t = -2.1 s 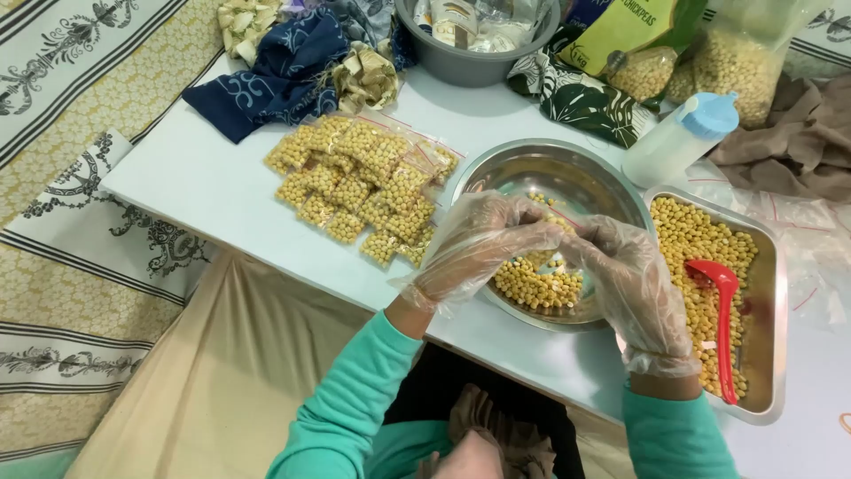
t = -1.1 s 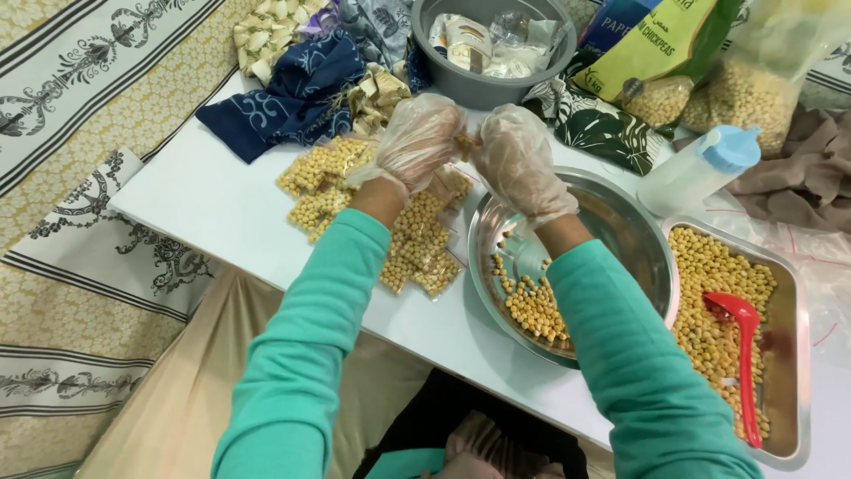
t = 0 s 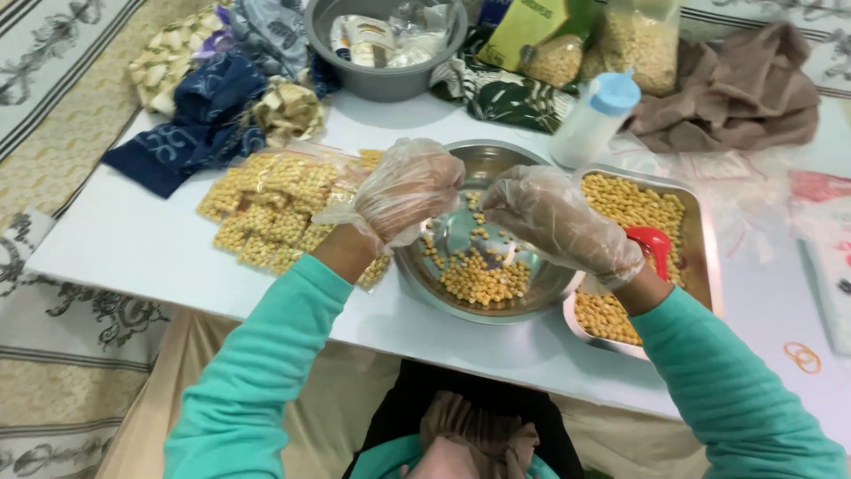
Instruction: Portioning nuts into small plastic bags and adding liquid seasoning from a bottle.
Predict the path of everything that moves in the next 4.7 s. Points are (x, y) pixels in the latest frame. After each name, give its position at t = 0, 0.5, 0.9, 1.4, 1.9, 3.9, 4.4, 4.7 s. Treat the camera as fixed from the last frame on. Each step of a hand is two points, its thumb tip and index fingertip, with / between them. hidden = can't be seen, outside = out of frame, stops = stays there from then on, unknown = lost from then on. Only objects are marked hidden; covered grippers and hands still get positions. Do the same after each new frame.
small clear zip bag with red seal line: hidden hidden hidden (796, 230) (708, 209) (476, 171) (467, 157) (472, 158)
left hand: (454, 192)/(450, 195) (649, 238)/(642, 237) (775, 270)/(767, 273) (749, 262)/(729, 256) (744, 248)/(721, 175) (480, 171)/(483, 144) (485, 171)/(484, 143) (491, 173)/(490, 150)
right hand: (482, 217)/(483, 207) (711, 246)/(703, 239) (789, 266)/(799, 253) (761, 269)/(775, 267) (737, 240)/(730, 236) (504, 199)/(501, 195) (457, 274)/(434, 252) (474, 289)/(473, 285)

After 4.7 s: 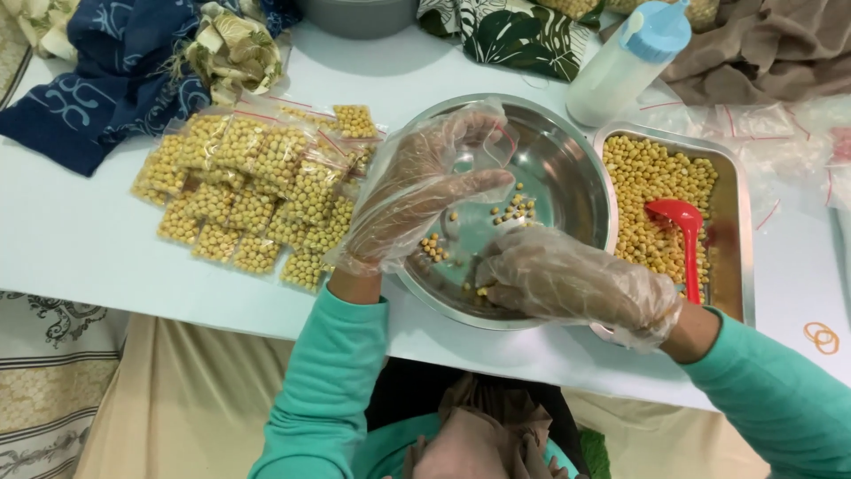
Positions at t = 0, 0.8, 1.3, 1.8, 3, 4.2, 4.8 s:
small clear zip bag with red seal line: (487, 149) (486, 212) (478, 220) (473, 215) (469, 223) stops
left hand: (514, 174)/(511, 135) (519, 233)/(517, 183) (502, 236)/(512, 200) (488, 243)/(498, 194) (484, 238)/(480, 216) (488, 240)/(481, 210) (477, 236)/(486, 205)
right hand: (481, 294)/(478, 285) (520, 262)/(506, 254) (506, 204)/(487, 202) (493, 205)/(490, 201) (518, 225)/(522, 249) (542, 241)/(518, 234) (493, 211)/(482, 211)

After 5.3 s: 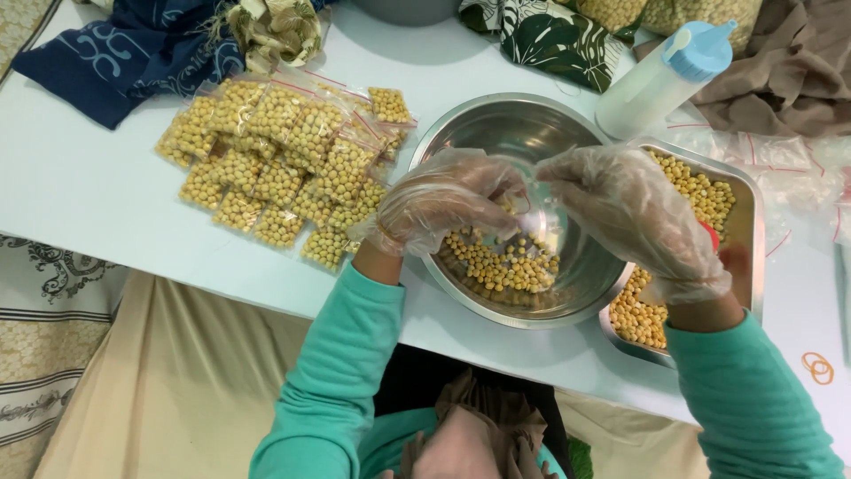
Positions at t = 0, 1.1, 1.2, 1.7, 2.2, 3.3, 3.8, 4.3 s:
small clear zip bag with red seal line: (512, 212) (517, 217) (516, 218) (520, 226) (522, 223) (550, 198) (575, 189) (576, 185)
left hand: (517, 228)/(524, 202) (534, 236)/(542, 203) (528, 241)/(539, 208) (511, 224)/(529, 210) (513, 234)/(529, 205) (600, 226)/(600, 186) (608, 232)/(595, 196) (584, 223)/(583, 205)
right hand: (544, 180)/(531, 175) (519, 276)/(496, 245) (524, 274)/(501, 251) (562, 243)/(551, 231) (537, 205)/(519, 191) (549, 199)/(553, 180) (552, 192)/(558, 171) (548, 197)/(555, 180)

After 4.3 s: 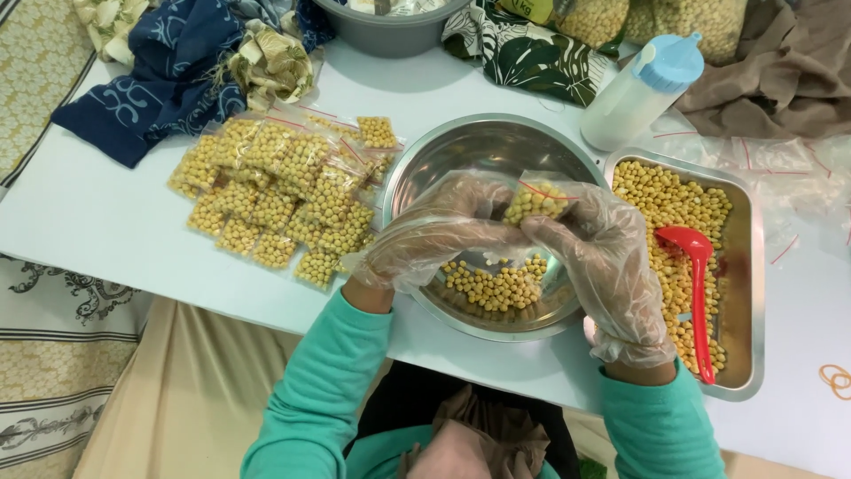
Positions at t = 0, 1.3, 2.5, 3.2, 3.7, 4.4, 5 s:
small clear zip bag with red seal line: (536, 202) (540, 186) (526, 209) (516, 228) stops
left hand: (538, 239)/(546, 222) (543, 232)/(523, 225) (536, 223)/(529, 203) (522, 228)/(510, 223) (531, 243)/(510, 235) (528, 235)/(510, 235) (528, 218)/(511, 230)
right hand: (511, 215)/(520, 198) (517, 216)/(527, 215) (517, 211)/(522, 210) (509, 210)/(514, 213) (512, 213)/(517, 215) (515, 209)/(515, 215) (524, 206)/(523, 214)

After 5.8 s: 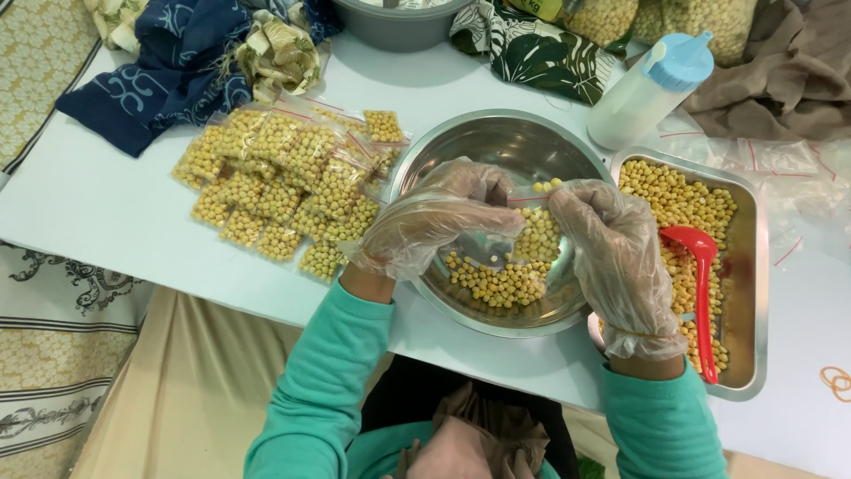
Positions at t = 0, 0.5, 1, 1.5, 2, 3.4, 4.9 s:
small clear zip bag with red seal line: (535, 228) (526, 226) (523, 227) (512, 230) (514, 228) (516, 224) (522, 218)
left hand: (535, 220)/(517, 217) (547, 220)/(523, 221) (531, 217)/(514, 217) (545, 230)/(524, 228) (555, 226)/(532, 229) (542, 211)/(517, 219) (540, 197)/(533, 198)
right hand: (543, 197)/(539, 204) (521, 201)/(527, 217) (521, 204)/(525, 213) (515, 215)/(520, 215) (503, 220)/(513, 210) (536, 202)/(537, 205) (541, 202)/(541, 197)

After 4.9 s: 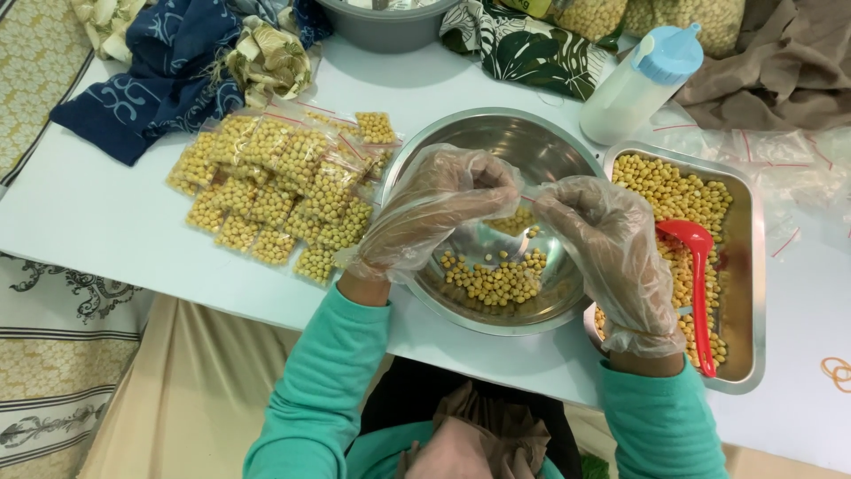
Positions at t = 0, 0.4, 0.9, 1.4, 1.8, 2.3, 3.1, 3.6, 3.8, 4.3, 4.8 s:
small clear zip bag with red seal line: (513, 216) (517, 218) (514, 222) (529, 197) (538, 200) (536, 200) (539, 203) (539, 197) (540, 186) (536, 178) (532, 176)
left hand: (528, 194)/(522, 196) (533, 200)/(526, 203) (529, 202)/(527, 208) (529, 228)/(537, 216) (516, 237)/(536, 222) (505, 232)/(537, 218) (566, 245)/(520, 254) (554, 231)/(517, 239) (548, 227)/(516, 235) (537, 211)/(513, 218) (528, 202)/(508, 205)
right hand: (533, 200)/(532, 195) (526, 200)/(528, 198) (529, 194)/(534, 190) (550, 183)/(550, 185) (502, 209)/(515, 187) (519, 194)/(518, 191) (515, 205)/(522, 198) (535, 189)/(532, 196) (507, 200)/(514, 208) (520, 202)/(528, 222) (522, 206)/(538, 228)

